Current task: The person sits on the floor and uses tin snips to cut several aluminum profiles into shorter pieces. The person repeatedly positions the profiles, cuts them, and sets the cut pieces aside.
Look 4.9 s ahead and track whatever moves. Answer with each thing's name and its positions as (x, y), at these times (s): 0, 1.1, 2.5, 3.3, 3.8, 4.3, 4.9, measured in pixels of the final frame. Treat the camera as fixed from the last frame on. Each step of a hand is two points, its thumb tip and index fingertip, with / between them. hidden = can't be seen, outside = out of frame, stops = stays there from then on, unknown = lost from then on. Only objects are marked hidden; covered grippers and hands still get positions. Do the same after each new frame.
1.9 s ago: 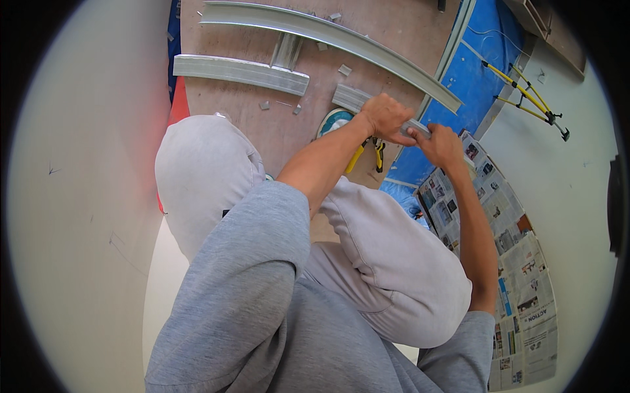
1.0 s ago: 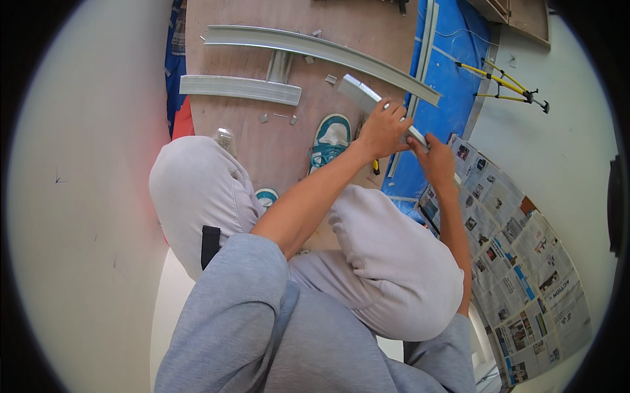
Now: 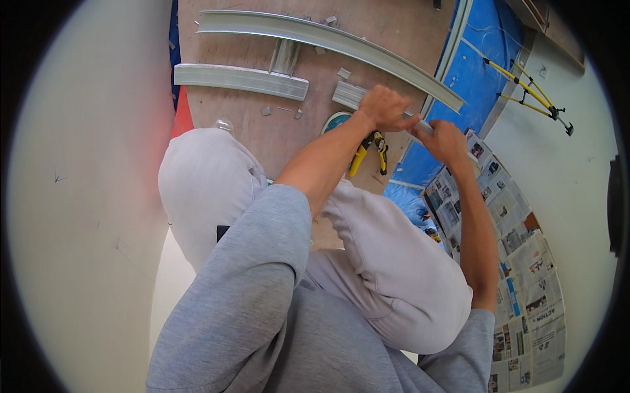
short silver metal channel with a bent end tab: (413, 120) (416, 124) (453, 143) (419, 157) (408, 151) (381, 148) (486, 234)
left hand: (420, 117)/(397, 111) (417, 113)/(398, 107) (449, 126)/(437, 119) outside outside outside (560, 61)/outside
right hand: (410, 129)/(432, 137) (407, 132)/(433, 140) (451, 174)/(456, 158) (407, 161)/(423, 129) (396, 156)/(413, 125) (374, 158)/(399, 136) (505, 248)/(462, 233)

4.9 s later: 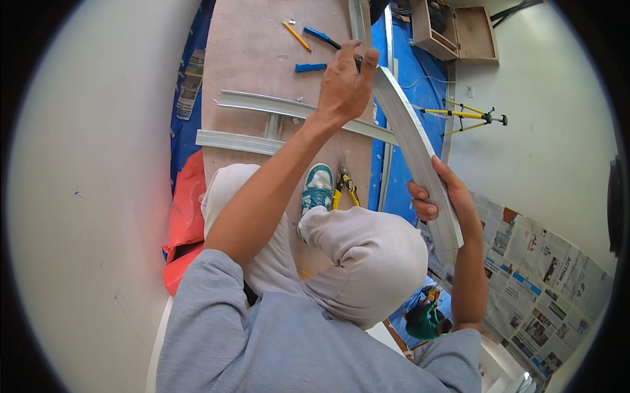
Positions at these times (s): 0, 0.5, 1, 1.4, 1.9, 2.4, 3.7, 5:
short silver metal channel with a bent end tab: (420, 157) (396, 102) hidden hidden hidden hidden hidden hidden
left hand: (375, 51)/(363, 49) outside/(309, 15) unknown
right hand: (436, 155)/(409, 169) (432, 144)/(390, 144) unknown

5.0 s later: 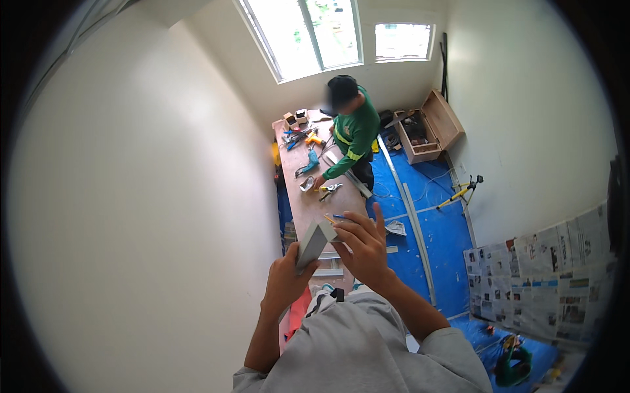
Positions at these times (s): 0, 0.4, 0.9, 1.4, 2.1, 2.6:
short silver metal channel with a bent end tab: (305, 255) (303, 269) (297, 277) (301, 279) (301, 279) (307, 297)
left hand: (318, 262)/(306, 250) (319, 274)/(302, 264) (312, 282)/(301, 268) (311, 263)/(308, 268) (315, 286)/(312, 275) (328, 293)/(324, 289)
right hand: (333, 242)/(333, 227) (330, 232)/(327, 230) (319, 233)/(319, 231) (316, 234)/(316, 232) (333, 245)/(337, 246) (351, 280)/(355, 274)

